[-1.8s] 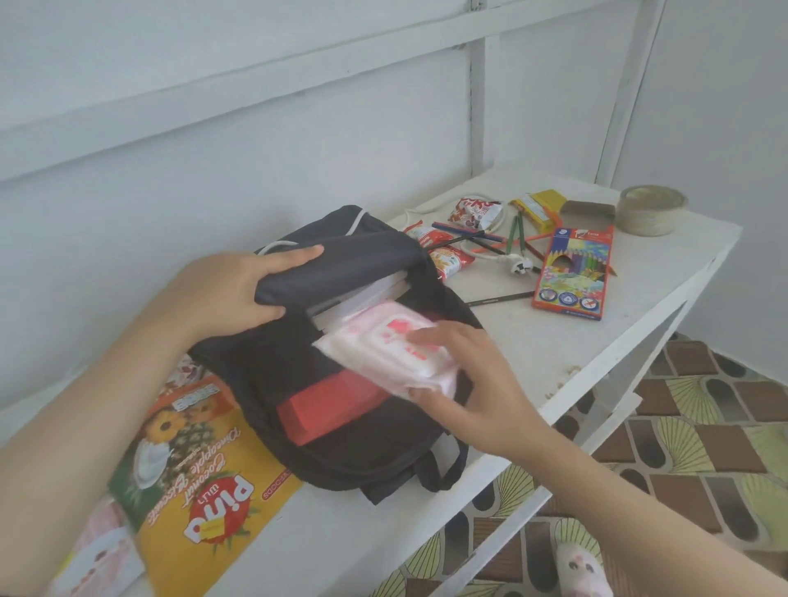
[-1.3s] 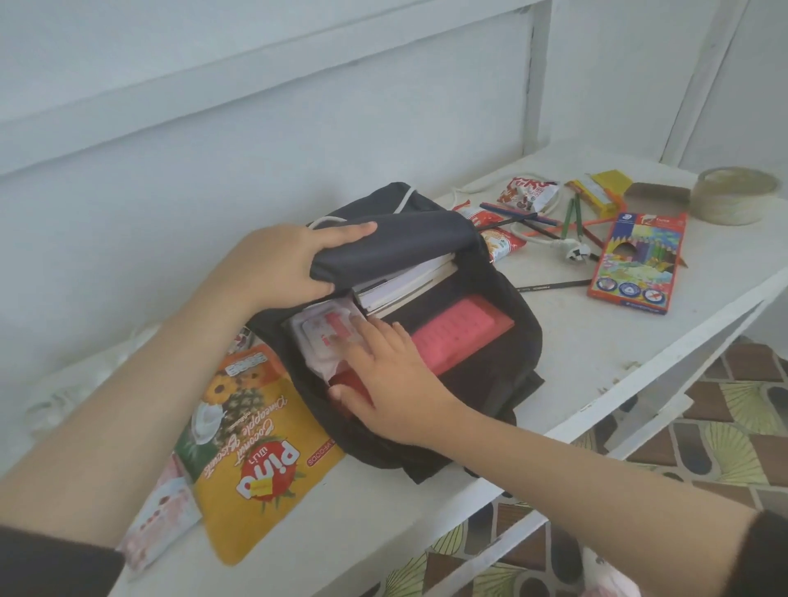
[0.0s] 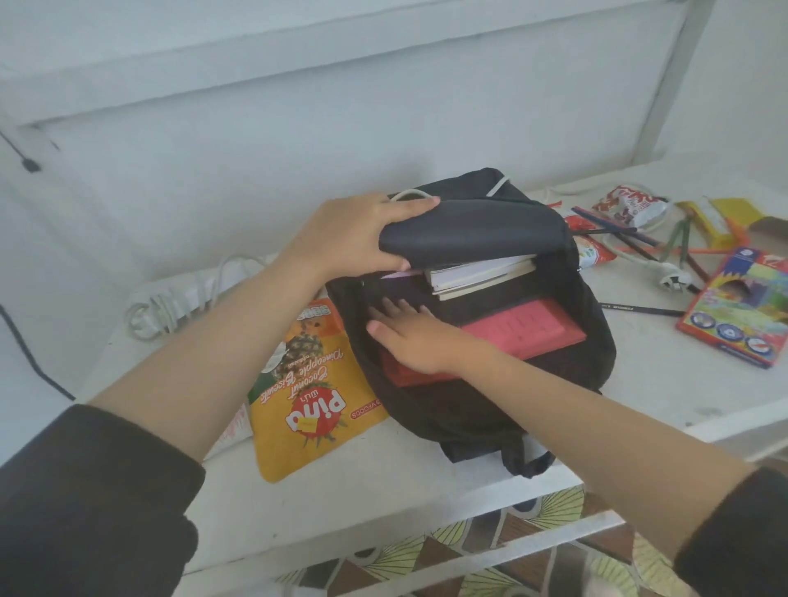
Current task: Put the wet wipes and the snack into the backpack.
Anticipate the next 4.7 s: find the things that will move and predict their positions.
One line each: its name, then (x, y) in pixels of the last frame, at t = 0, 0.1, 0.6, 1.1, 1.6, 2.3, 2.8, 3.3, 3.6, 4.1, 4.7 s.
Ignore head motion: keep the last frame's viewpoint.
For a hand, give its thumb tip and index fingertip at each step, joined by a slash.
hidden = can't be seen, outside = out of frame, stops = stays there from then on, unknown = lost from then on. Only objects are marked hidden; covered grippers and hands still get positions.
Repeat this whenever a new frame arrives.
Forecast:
black backpack: (474, 318) (476, 320) (470, 319) (470, 319) (470, 319) (470, 319) (470, 319) (443, 313) (446, 310) (443, 308) (466, 310)
yellow pineapple biscuit pouch: (310, 385) (310, 385) (290, 390) (291, 405) (229, 405) (421, 336) (589, 299) (617, 340) (591, 366) (586, 369) (475, 329)
left hand: (409, 253)/(437, 189) (410, 263)/(416, 198) (246, 376)/(246, 357) (263, 381)/(255, 376) (228, 389)/(194, 317) (396, 312)/(391, 259) (484, 401)/(505, 371) (434, 313)/(449, 248) (414, 250)/(443, 208) (423, 295)/(450, 228) (420, 212)/(462, 161)
right hand: (370, 322)/(366, 305) (367, 355)/(368, 339) (334, 456)/(343, 422) (322, 523)/(311, 443) (312, 466)/(299, 400) (464, 380)/(470, 312) (639, 347)/(641, 291) (662, 390)/(658, 329) (632, 409)/(631, 350) (635, 402)/(623, 341) (501, 325)/(496, 281)

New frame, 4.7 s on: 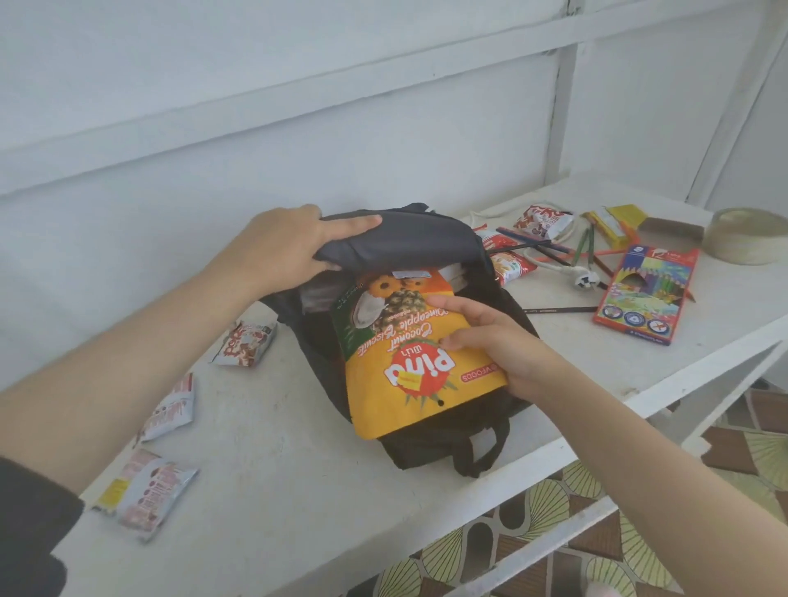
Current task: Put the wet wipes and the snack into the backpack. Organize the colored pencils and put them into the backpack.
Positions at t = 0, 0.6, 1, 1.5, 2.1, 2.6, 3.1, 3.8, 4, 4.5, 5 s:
black backpack: (400, 332) (410, 331) (413, 334) (412, 333) (417, 336) (416, 337) (415, 337) (361, 348) stops
yellow pineapple biscuit pouch: (410, 348) (378, 326) (365, 317) (353, 305) (337, 294) (347, 290) (357, 296) hidden hidden hidden hidden
colored pencil box: (648, 288) (648, 288) (648, 288) (648, 288) (648, 288) (648, 288) (648, 288) (648, 288) (644, 294) (647, 280) (684, 347)
left hand: (347, 250)/(375, 202) (353, 239)/(374, 195) (354, 244)/(374, 199) (354, 246)/(374, 201) (353, 250)/(372, 207) (359, 253)/(372, 210) (363, 263)/(370, 214) (519, 242)/(517, 247) (632, 271)/(628, 265) (668, 307)/(623, 252) (692, 386)/(662, 305)
right hand: (433, 341)/(424, 302) (401, 323)/(393, 290) (384, 320)/(391, 283) (354, 333)/(339, 314) (334, 307)/(320, 289) (353, 337)/(346, 310) (355, 333)/(347, 305) (628, 271)/(607, 261) (685, 265)/(642, 238) (686, 274)/(648, 239) (771, 342)/(686, 295)

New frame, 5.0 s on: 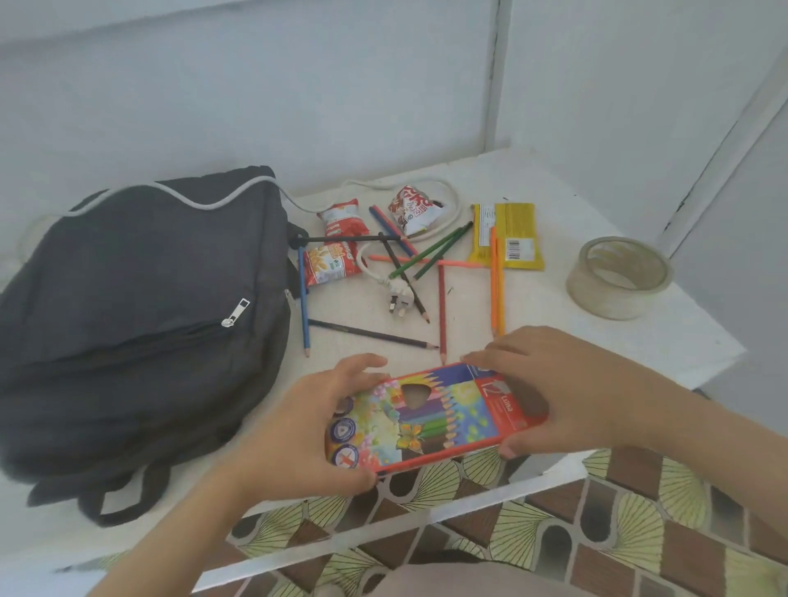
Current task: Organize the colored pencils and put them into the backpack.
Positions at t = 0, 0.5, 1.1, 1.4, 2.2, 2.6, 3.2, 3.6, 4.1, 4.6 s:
colored pencil box: (433, 416) (430, 391) (448, 372) stops
dark purple pencil: (372, 335) (372, 335) (372, 335) (381, 333) (465, 253) (531, 289) (536, 278) (542, 265) stops
orange pencil: (495, 281) (495, 281) (495, 281) (493, 277) (582, 305) (632, 331) (617, 366) (611, 354) (590, 347) (532, 354)
left hand: (376, 478)/(392, 369) (378, 446)/(381, 357) (368, 332)/(381, 315) (377, 327)/(381, 322) (458, 252)/(463, 244) (526, 286)/(538, 279) (533, 280)/(538, 267) (535, 270)/(545, 253) (538, 252)/(539, 238) (535, 258)/(541, 244)
right hand: (490, 449)/(458, 355) (484, 424)/(468, 353) (492, 289)/(510, 298) (481, 317)/(513, 311) (647, 236)/(646, 238) (681, 277)/(707, 261) (704, 325)/(717, 320) (709, 330)/(724, 327) (613, 328)/(670, 311) (550, 361)/(596, 331)

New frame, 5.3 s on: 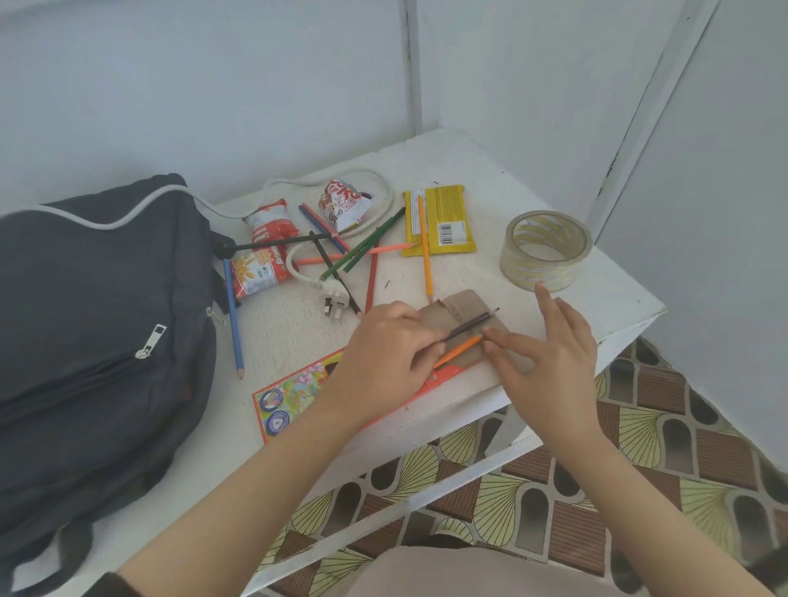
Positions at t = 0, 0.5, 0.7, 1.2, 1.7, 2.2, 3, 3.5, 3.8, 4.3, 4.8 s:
colored pencil box: (369, 369) (356, 385) (353, 386) stops
dark purple pencil: (453, 332) (430, 373) stops
orange pencil: (453, 353) (443, 365) (438, 375) stops
yellow-orange pencil: (426, 250) (426, 250) (426, 250) (424, 246) (466, 266) (489, 305) (467, 315) (471, 326) (456, 337) (452, 352) (431, 371)
dark red pencil: (372, 283) (372, 283) (372, 283) (372, 283) (368, 300) (390, 294) (367, 238) (428, 271) (456, 280) (447, 335) (426, 358)
left hand: (441, 343)/(443, 334) (430, 387)/(420, 359) (420, 387)/(418, 372) (333, 294)/(361, 297) (363, 298)/(378, 300) (375, 300)/(396, 288) (382, 218)/(390, 209) (437, 239)/(441, 214) (462, 276)/(477, 239) (430, 342)/(446, 331) (434, 390)/(425, 355)
right hand: (489, 338)/(483, 328) (487, 354)/(463, 340) (479, 360)/(453, 356) (416, 270)/(438, 262) (499, 230)/(504, 238) (515, 281)/(530, 258) (437, 342)/(548, 239) (483, 333)/(532, 266) (487, 338)/(511, 293) (487, 338)/(495, 324) (469, 357)/(456, 336)

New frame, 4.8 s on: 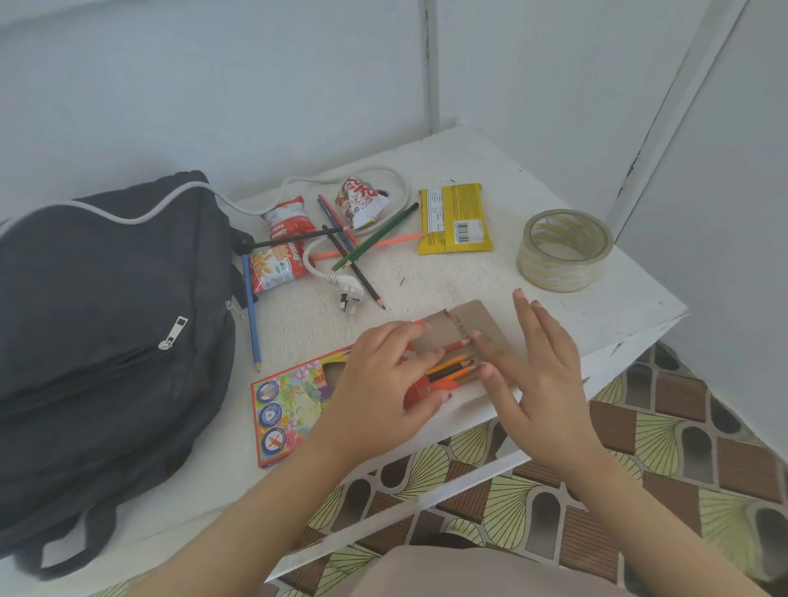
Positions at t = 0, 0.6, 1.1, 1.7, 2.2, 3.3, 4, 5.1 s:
salmon pink pencil: (369, 246) (369, 246) (380, 243) (447, 242) (490, 287) (457, 354) (447, 356) (430, 366)
dark brown pencil: (355, 268) (355, 268) (355, 268) (349, 256) (391, 220) (484, 292) hidden (426, 355)
green pencil: (368, 243) (368, 243) (368, 243) (368, 243) (368, 243) (368, 243) (368, 243) (385, 236)
dark green pencil: (387, 230) (387, 230) (387, 230) (387, 230) (387, 230) (387, 230) (387, 230) (413, 257)
left hand: (448, 387)/(440, 353) (448, 378)/(435, 356) (355, 251)/(360, 244) (371, 303)/(382, 300) (412, 218)/(419, 213) (467, 294)/(491, 265) (433, 375)/(427, 347) (386, 238)/(366, 251)
right hand: (485, 356)/(472, 334) (476, 340)/(451, 343) (416, 238)/(412, 232) (469, 211)/(465, 216) (518, 249)/(544, 220) (496, 342)/(497, 326) (488, 345)/(481, 324) (429, 284)/(420, 286)

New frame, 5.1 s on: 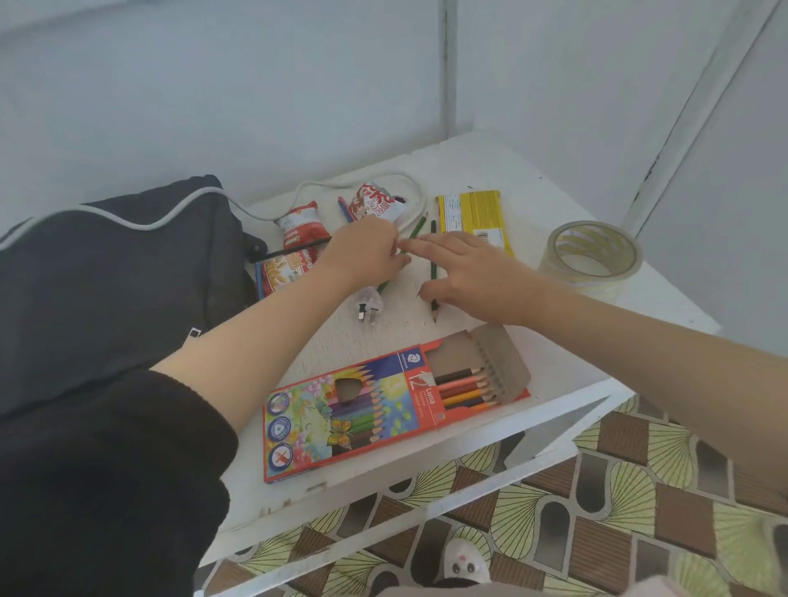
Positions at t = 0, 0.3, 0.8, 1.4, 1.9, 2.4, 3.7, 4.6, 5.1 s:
green pencil: (405, 250) (405, 239) (445, 241) (500, 314) (474, 335) (468, 344) (426, 363) stops
dark green pencil: (433, 271) (446, 237) (534, 314) (512, 338) (504, 348) (471, 358) (430, 368) stops
bright red pencil: (346, 209) (346, 209) (346, 209) (346, 209) (346, 209) (346, 209) (346, 209) (359, 220) (423, 205)
left hand: (403, 248)/(382, 261) (391, 248)/(388, 259) (437, 283)/(440, 280) (470, 337)/(475, 335) (450, 352)/(451, 351) (455, 429)/(447, 339) (388, 322)/(392, 305) (360, 255)/(368, 244) (363, 250)/(370, 239)
right hand: (446, 296)/(438, 298) (450, 248)/(439, 246) (572, 293)/(576, 286) (527, 325)/(576, 285) (525, 334)/(564, 302) (522, 353)/(529, 320) (442, 317)/(427, 306) (390, 241)/(396, 247) (475, 184)/(473, 187)

